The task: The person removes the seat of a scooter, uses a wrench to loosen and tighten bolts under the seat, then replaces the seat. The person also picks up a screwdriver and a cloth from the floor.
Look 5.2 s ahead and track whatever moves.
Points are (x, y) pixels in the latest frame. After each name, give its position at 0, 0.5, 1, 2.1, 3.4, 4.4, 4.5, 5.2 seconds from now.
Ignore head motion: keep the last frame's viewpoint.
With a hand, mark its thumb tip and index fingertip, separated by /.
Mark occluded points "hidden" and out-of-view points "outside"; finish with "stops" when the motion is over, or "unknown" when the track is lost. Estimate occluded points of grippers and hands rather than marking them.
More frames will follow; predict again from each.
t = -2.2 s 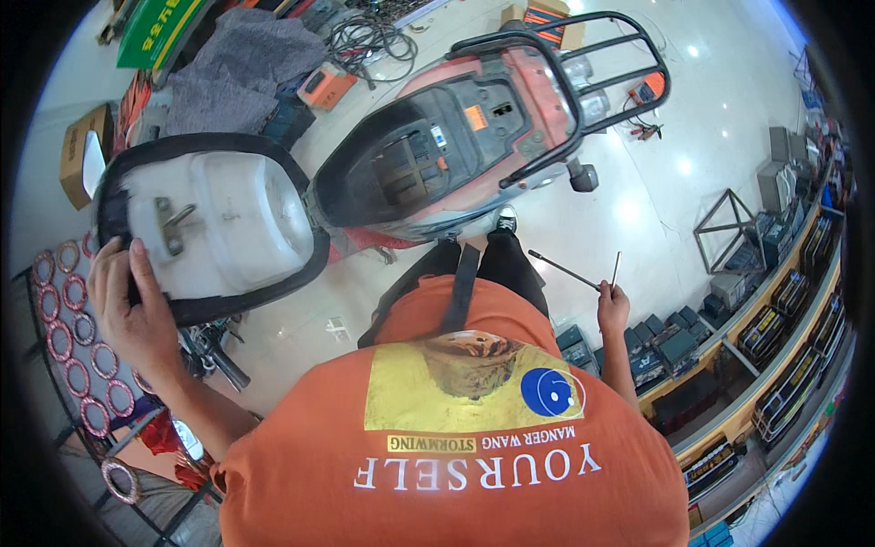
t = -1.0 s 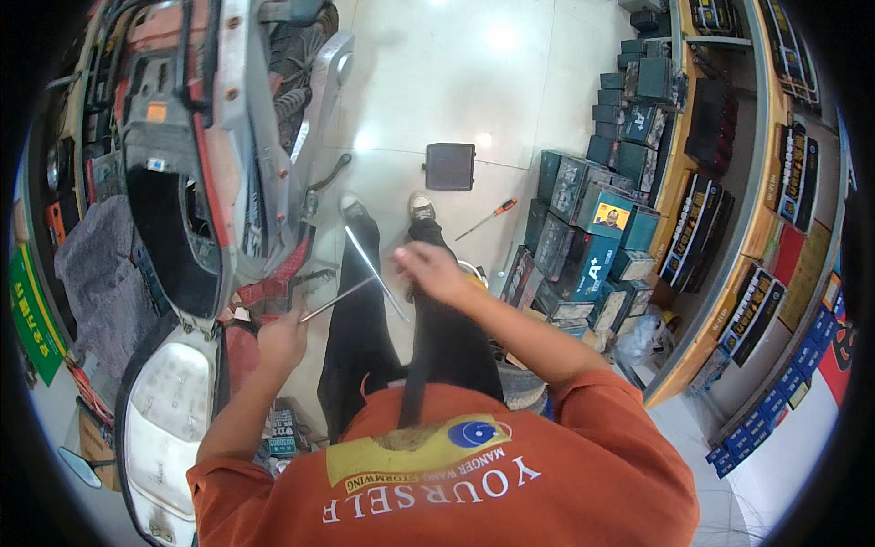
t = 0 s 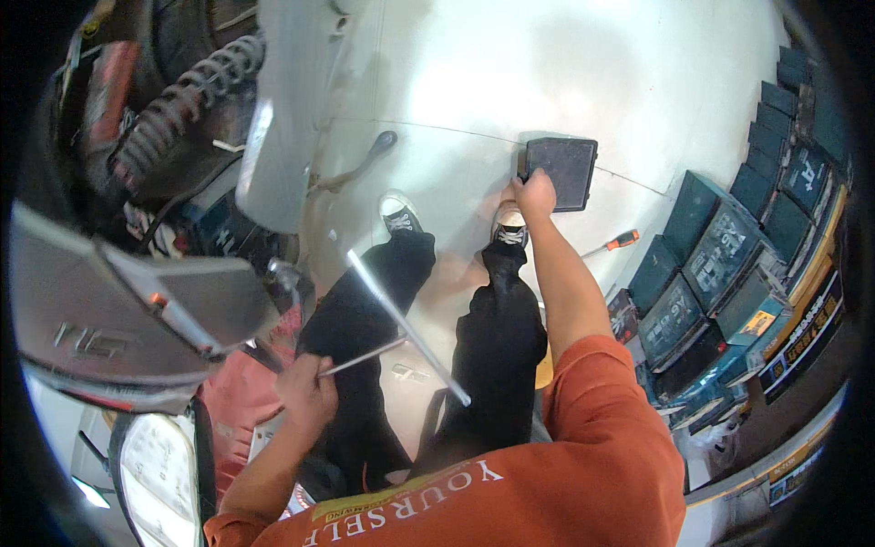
metal T-handle socket wrench: (353, 362) (406, 390) (244, 476) (186, 397) (165, 348) (160, 350) stops
black square plastic cover: (561, 174) (539, 269) (269, 545) (119, 320) (166, 240) (161, 244) (161, 244) (154, 245)
left hand: (327, 361)/(323, 369) (383, 414)/(376, 416) (254, 505)/(292, 504) (192, 406)/(193, 392) (198, 382)/(193, 375) (195, 385)/(189, 379) stops
right hand: (516, 180)/(532, 182) (566, 363)/(574, 346) outside (157, 357)/(147, 339) (201, 283)/(185, 265) (196, 284)/(186, 264) (196, 284)/(187, 264) (193, 279)/(179, 269)

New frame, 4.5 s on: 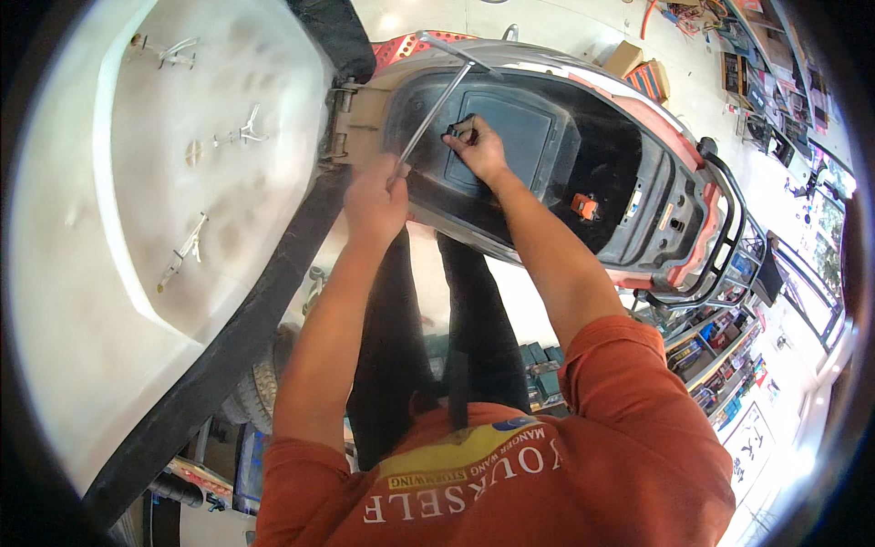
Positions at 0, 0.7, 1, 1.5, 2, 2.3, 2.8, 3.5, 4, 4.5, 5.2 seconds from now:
metal T-handle socket wrench: (428, 122) (432, 126) (432, 123) (435, 123) (432, 113) (423, 114) (429, 119) (429, 118) (425, 115) (420, 112) (577, 390)
left hand: (397, 178)/(399, 169) (397, 176)/(400, 170) (396, 177)/(399, 170) (401, 176)/(403, 168) (400, 175)/(401, 164) (395, 176)/(394, 165) (402, 168)/(400, 159) (405, 169)/(402, 159) (400, 170)/(395, 155) (399, 171)/(391, 165) (377, 323)/(378, 300)
right hand: (445, 139)/(464, 135) (447, 134)/(463, 128) (448, 132)/(462, 119) (448, 134)/(468, 130) (462, 167)/(483, 150) (458, 178)/(450, 169) (472, 171)/(460, 158) (486, 151)/(468, 138) (500, 172)/(491, 160) (482, 171)/(479, 145) (631, 370)/(608, 332)

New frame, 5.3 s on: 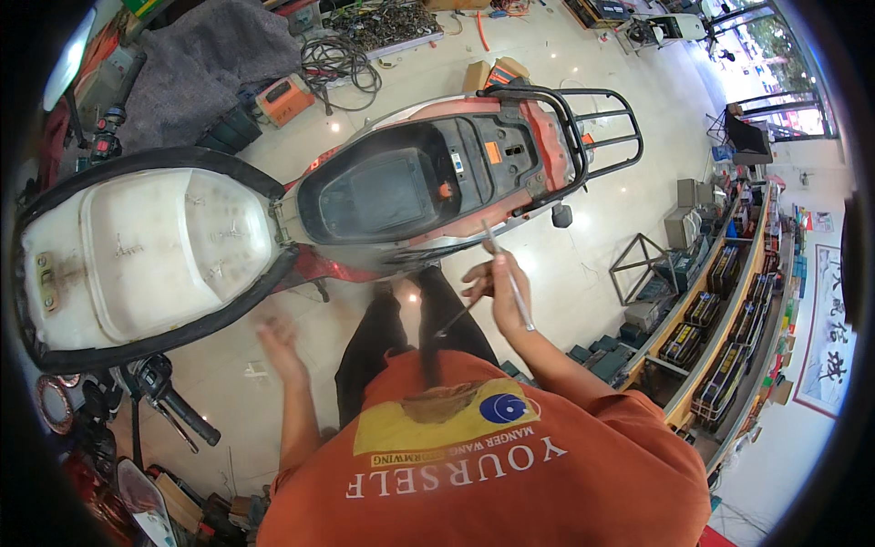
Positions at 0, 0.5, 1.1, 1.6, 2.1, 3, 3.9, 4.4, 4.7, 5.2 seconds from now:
black scooter seat with white underside: (153, 257) (145, 248) (432, 165) (431, 178) (398, 172) stops
metal T-handle socket wrench: (472, 304) (533, 338) (541, 322) (556, 348) (581, 307) (560, 159) (563, 155) (514, 216) (436, 295) (361, 409)
left hand: (264, 326)/(268, 315) (198, 307)/(164, 316) (390, 290)/(359, 248) (496, 215)/(495, 172) (469, 231)/(462, 206) (405, 392)/(412, 392) (371, 374)/(376, 374) (461, 405)/(460, 402) (462, 409)/(460, 407) (442, 433)/(440, 434)
right hand: (503, 256)/(482, 245) (540, 298)/(545, 282) (531, 306)/(539, 289) (551, 334)/(556, 322) (580, 289)/(569, 292) (556, 134)/(561, 141) (539, 145)/(542, 140) (474, 193)/(499, 202) (382, 294)/(414, 291) (321, 415)/(341, 408)

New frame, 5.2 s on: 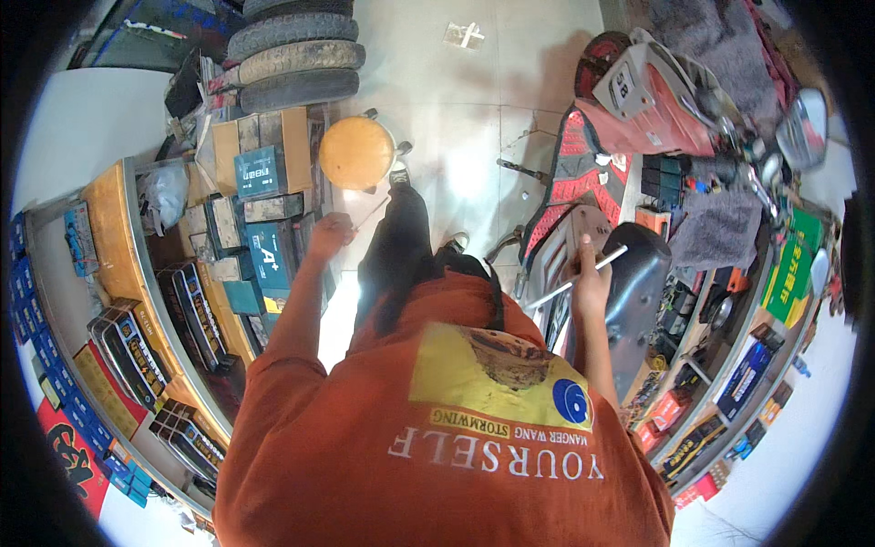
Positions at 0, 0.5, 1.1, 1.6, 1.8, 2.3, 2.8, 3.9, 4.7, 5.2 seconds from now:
metal T-handle socket wrench: (574, 283) (426, 119) (445, 181) (460, 177) (469, 173) (469, 171) (471, 168) (471, 167) (463, 148) (415, 101)
crumpled white cloth: (615, 163) (615, 163) (615, 163) (615, 163) (604, 173) (606, 173) (612, 167) (593, 165) (496, 87) (464, 41)
left hand: (348, 234)/(347, 230) (423, 129)/(434, 142) (444, 175)/(452, 182) (460, 174)/(466, 180) (469, 169)/(475, 177) (470, 167)/(474, 174) (471, 165)/(475, 172) (472, 164)/(476, 170) (464, 147)/(469, 149) (414, 102)/(422, 105)
right hand: (586, 234)/(580, 258) (387, 170)/(394, 168) (600, 176)/(612, 181) (623, 179)/(626, 186) (616, 189)/(616, 191) (611, 191)/(614, 194) (625, 176)/(632, 172) (593, 190)/(602, 187) (505, 113)/(512, 103) (466, 61)/(473, 47)

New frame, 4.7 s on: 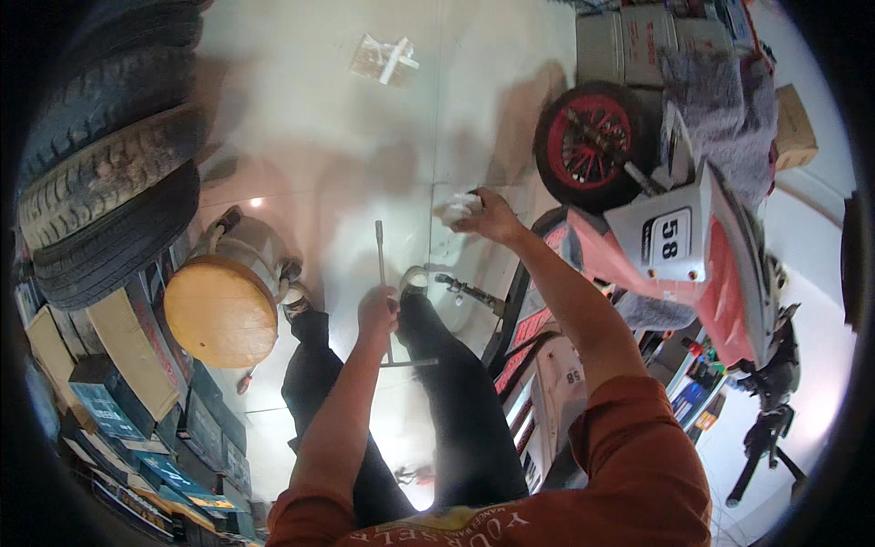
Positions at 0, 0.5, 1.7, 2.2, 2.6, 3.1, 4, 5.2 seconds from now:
metal T-handle socket wrench: (384, 293) (297, 233) (271, 356) (324, 433) (272, 368) (267, 350) (310, 400) (413, 539)
orange-handled screwdriver: (247, 377) (247, 377) (247, 377) (247, 377) (247, 377) (249, 371) (312, 433) outside
crumpled white cloth: (459, 209) (379, 67) (251, 287) (274, 498) (265, 432) (276, 394) (303, 430) outside
flat taped packaging piece: (386, 59) (386, 59) (329, 249) (329, 447) (315, 402) (309, 376) (347, 413) outside
left hand: (387, 291)/(394, 293) (294, 237)/(310, 243) (289, 372)/(274, 370) (316, 428)/(319, 422) (263, 354)/(277, 351) (265, 338)/(276, 340) (315, 402)/(322, 390) (409, 542)/(408, 537)
right hand: (455, 227)/(463, 200) (381, 101)/(392, 72) (331, 244)/(271, 186) (321, 445)/(262, 388) (308, 410)/(265, 359) (298, 390)/(266, 350) (319, 421)/(277, 391) outside

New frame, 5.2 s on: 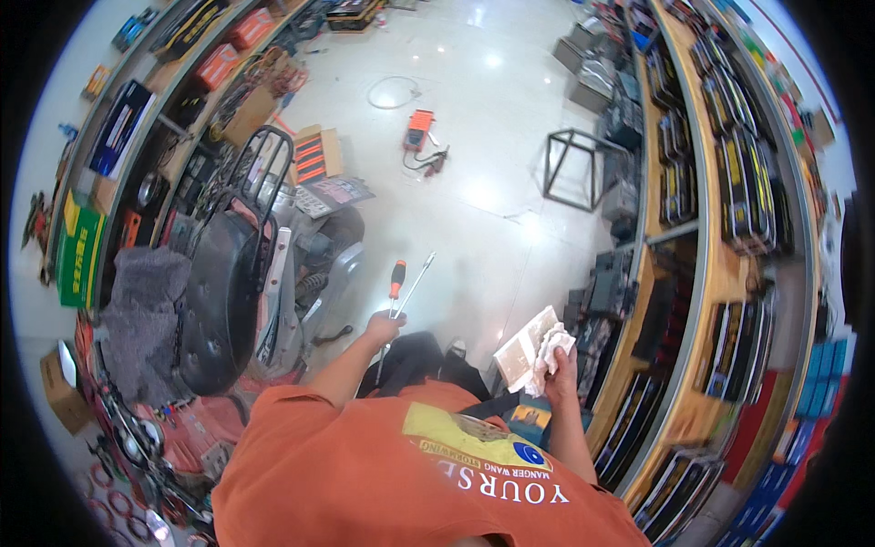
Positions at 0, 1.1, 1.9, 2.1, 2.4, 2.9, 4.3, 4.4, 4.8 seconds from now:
metal T-handle socket wrench: (403, 304) (402, 155) (403, 170) (405, 183) (408, 187) (426, 155) (261, 83) (244, 97) (259, 125)
orange-handled screwdriver: (395, 293) (390, 156) (390, 170) (395, 183) (397, 185) (417, 155) (237, 96) (230, 108) (257, 138)
crumpled white cloth: (554, 349) (502, 94) (465, 113) (470, 120) (474, 120) (477, 122) (345, 38) (324, 44) (298, 52)
flat taped packaging piece: (526, 350) (486, 108) (454, 126) (459, 133) (466, 131) (469, 134) (352, 50) (329, 57) (305, 64)
orange battery tester with clamps: (418, 130) (418, 130) (418, 130) (418, 130) (418, 130) (431, 130) (265, 70) (260, 77) (273, 117)
left hand: (404, 320)/(403, 320) (414, 158)/(415, 165) (405, 166)/(415, 170) (409, 178)/(416, 185) (411, 183)/(413, 192) (428, 152)/(432, 164) (265, 76)/(282, 76) (260, 84)/(276, 84) (270, 109)/(282, 112)
right hand: (555, 349)/(560, 335) (502, 89)/(499, 95) (460, 107)/(463, 118) (466, 115)/(468, 128) (469, 111)/(477, 130) (474, 116)/(477, 130) (341, 34)/(344, 40) (319, 41)/(323, 47) (290, 54)/(298, 58)

